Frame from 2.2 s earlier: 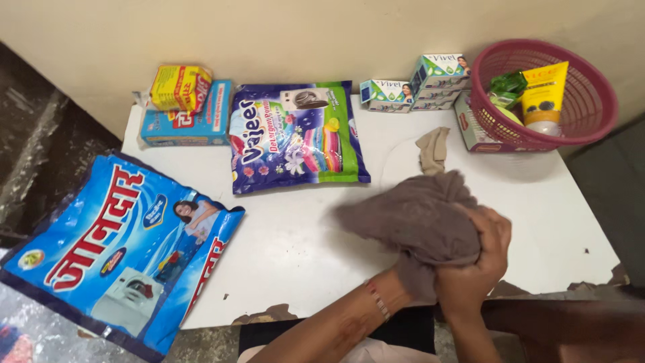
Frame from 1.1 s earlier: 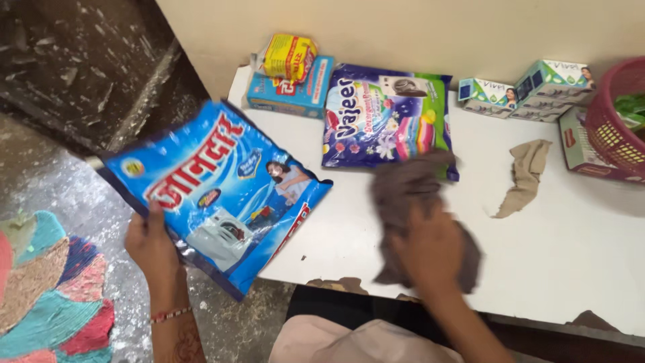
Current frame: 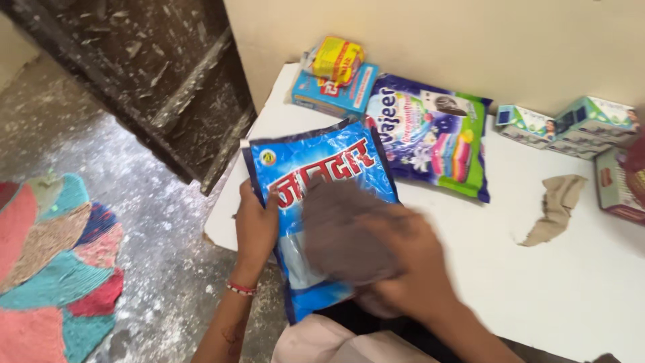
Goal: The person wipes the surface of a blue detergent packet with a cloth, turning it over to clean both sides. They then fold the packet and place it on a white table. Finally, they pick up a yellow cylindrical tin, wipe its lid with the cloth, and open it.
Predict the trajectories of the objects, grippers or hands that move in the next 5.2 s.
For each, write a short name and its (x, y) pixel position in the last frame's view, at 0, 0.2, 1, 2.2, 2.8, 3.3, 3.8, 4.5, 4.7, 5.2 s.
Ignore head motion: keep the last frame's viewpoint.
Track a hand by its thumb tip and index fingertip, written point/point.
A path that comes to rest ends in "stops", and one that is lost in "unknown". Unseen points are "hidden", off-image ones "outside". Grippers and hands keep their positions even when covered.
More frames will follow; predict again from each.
blue Jandar detergent packet: (324, 207) (329, 204) (296, 227) (300, 216) (291, 218) (291, 227) (298, 221) (312, 209) (312, 201) (307, 203)
large dark brown cloth: (351, 237) (329, 254) hidden (573, 261) (573, 261) hidden hidden hidden hidden hidden
small beige cloth: (555, 209) (555, 209) (555, 209) (398, 158) (385, 207) (279, 144) (259, 139) (273, 157) (253, 218) (236, 141)
left hand: (276, 187)/(267, 183) (277, 200)/(260, 189) (242, 210)/(229, 207) (236, 199)/(214, 185) (229, 199)/(207, 189) (233, 201)/(212, 187) (239, 200)/(211, 181) (248, 170)/(240, 158) (227, 195)/(213, 164) (268, 244)/(215, 190)
right hand: (369, 266)/(373, 220) (337, 273)/(320, 235) unknown

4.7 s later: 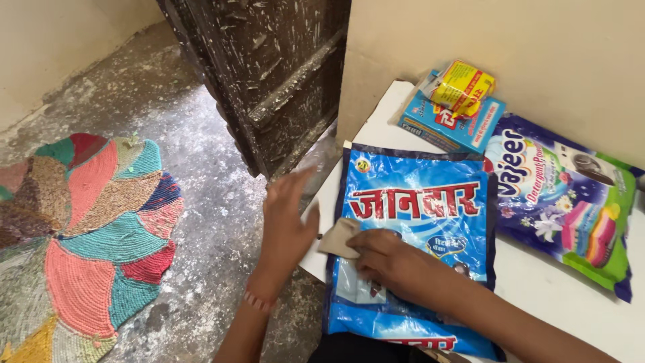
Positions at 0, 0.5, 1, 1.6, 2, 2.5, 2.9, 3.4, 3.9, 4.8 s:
blue Jandar detergent packet: (415, 242) (408, 242) (404, 245) (402, 232) (403, 232) (402, 232) (403, 230) (402, 228) (398, 230) (370, 217)
small beige cloth: (341, 239) (332, 147) (337, 146) (315, 245) (332, 239) (301, 225) (279, 238) (278, 238) (303, 240) (374, 260)
left hand: (321, 207)/(315, 170) (349, 272)/(306, 197) (347, 269)/(306, 199) (301, 263)/(295, 273) (301, 274)/(306, 279) (290, 256)/(298, 258) (286, 247)/(291, 252) (283, 240)/(292, 244) (283, 234)/(288, 238) (329, 266)/(324, 224)
right hand: (363, 275)/(359, 263) (362, 170)/(337, 158) (356, 168)/(343, 159) (331, 278)/(318, 263) (342, 232)/(323, 221) (335, 248)/(311, 236) (310, 259)/(294, 248) (317, 257)/(295, 244) (325, 250)/(310, 232) (411, 288)/(384, 264)

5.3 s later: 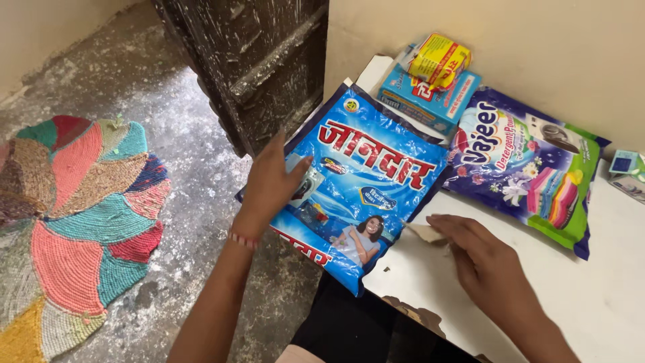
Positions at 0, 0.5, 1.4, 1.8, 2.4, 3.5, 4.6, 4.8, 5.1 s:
blue Jandar detergent packet: (351, 184) (393, 160) (474, 180) (503, 186) (472, 204) (414, 198) (353, 179) (360, 182) (351, 192)
small beige cloth: (427, 233) (518, 298) (518, 298) (518, 298) (518, 298) (518, 298) (428, 201) (359, 209) (366, 159)
left hand: (309, 159)/(284, 130) (295, 92)/(305, 97) (435, 258)/(464, 177) (412, 236)/(402, 243) (393, 258)/(401, 257) (321, 234)/(355, 197) (333, 215)/(296, 163) (346, 234)/(324, 181) (355, 250)/(325, 197)
right hand: (455, 248)/(437, 221) (495, 194)/(519, 159) (514, 164)/(513, 163) (594, 197)/(592, 197) (578, 224)/(583, 222) (521, 215)/(502, 220) (446, 238)/(439, 211) (375, 250)/(357, 218) (386, 197)/(369, 167)

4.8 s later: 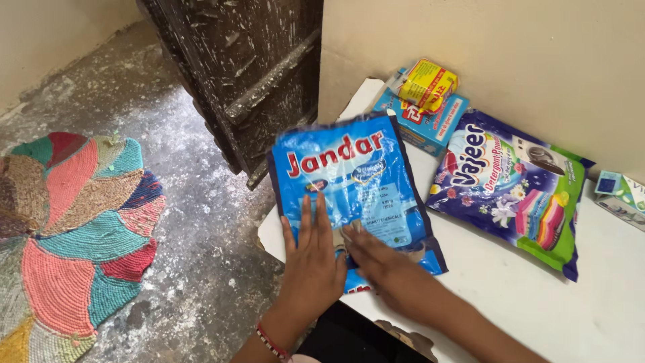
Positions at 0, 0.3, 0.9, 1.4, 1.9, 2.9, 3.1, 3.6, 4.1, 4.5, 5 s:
blue Jandar detergent packet: (355, 202) (346, 211) (354, 230) (343, 232) (336, 235) (333, 251) (357, 221) (362, 198) (353, 203) (351, 205) (344, 196)
small beige cloth: (353, 234) (364, 186) (321, 208) (308, 183) (272, 175) (376, 214) (396, 201) (340, 228) (309, 216) (300, 242) (290, 183)
left hand: (341, 253)/(320, 201) (349, 269)/(320, 217) (358, 287)/(308, 219) (311, 224)/(285, 183) (305, 216)/(282, 177) (293, 271)/(299, 267) (312, 240)/(302, 230) (300, 220)/(278, 198) (309, 256)/(284, 224) (310, 261)/(290, 216) (298, 257)/(270, 244)
right hand: (370, 269)/(352, 238) (381, 215)/(365, 186) (370, 224)/(343, 193) (340, 205)/(320, 182) (313, 192)/(295, 173) (413, 257)/(387, 230) (426, 250)/(403, 212) (377, 275)/(347, 245) (334, 238)/(314, 223) (320, 247)/(308, 239) (307, 191)/(297, 179)

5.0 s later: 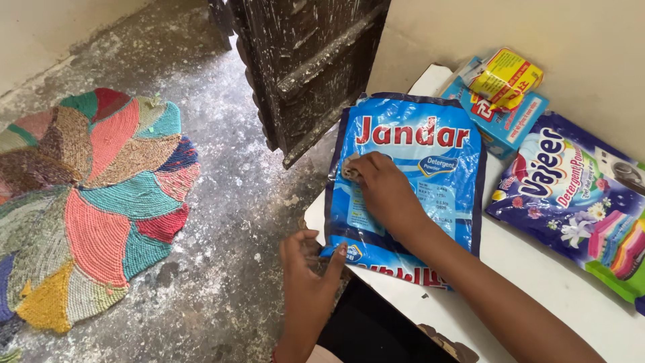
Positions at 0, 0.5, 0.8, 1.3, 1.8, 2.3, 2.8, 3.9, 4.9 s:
blue Jandar detergent packet: (405, 190) (407, 194) (410, 196) (404, 194) (389, 194) (362, 201) (359, 193) (284, 104) (230, 87)
small beige cloth: (351, 168) (328, 207) (324, 239) (345, 283) (416, 243) (435, 244) (454, 229) (377, 252) (536, 218)
left hand: (347, 249)/(317, 230) (346, 253)/(320, 237) (346, 255)/(321, 242) (334, 257)/(320, 241) (344, 262)/(344, 263) (325, 258)/(327, 257) (323, 260)/(325, 258) (328, 265)/(324, 258) (261, 231)/(257, 215)
right hand: (360, 179)/(352, 165) (347, 223)/(329, 214) (351, 238)/(334, 228) (374, 279)/(357, 270) (420, 259)/(422, 239) (439, 281)/(425, 241) (456, 258)/(440, 226) (401, 278)/(387, 259) (542, 247)/(545, 221)

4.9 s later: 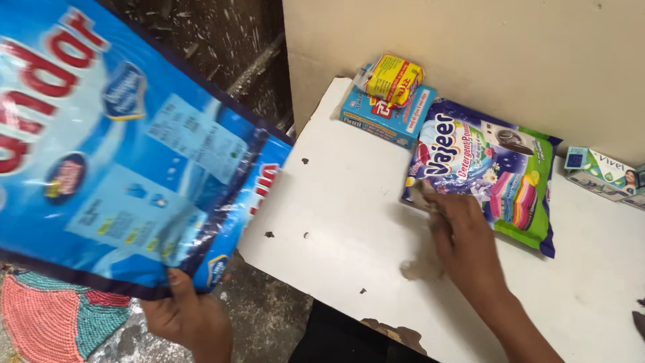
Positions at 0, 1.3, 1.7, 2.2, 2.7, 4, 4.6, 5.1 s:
blue Jandar detergent packet: (116, 151) (246, 133) (318, 179) (326, 193) (330, 187) (319, 215) (314, 224) (315, 224)
small beige cloth: (424, 197) (389, 189) (424, 208) (326, 280) (330, 299) (294, 258) (253, 247) (276, 177)
left hand: (178, 273)/(175, 259) (273, 262)/(268, 249) (323, 269)/(340, 246) (315, 293)/(317, 282) (314, 287)/(313, 273) (245, 221)/(248, 234) (245, 242)/(243, 237) (247, 238)/(242, 235)
right hand: (436, 220)/(431, 197) (403, 200)/(399, 183) (431, 208)/(428, 188) (358, 292)/(341, 281) (359, 299)/(340, 291) (327, 280)/(302, 252) (285, 251)/(263, 240) (293, 194)/(275, 179)

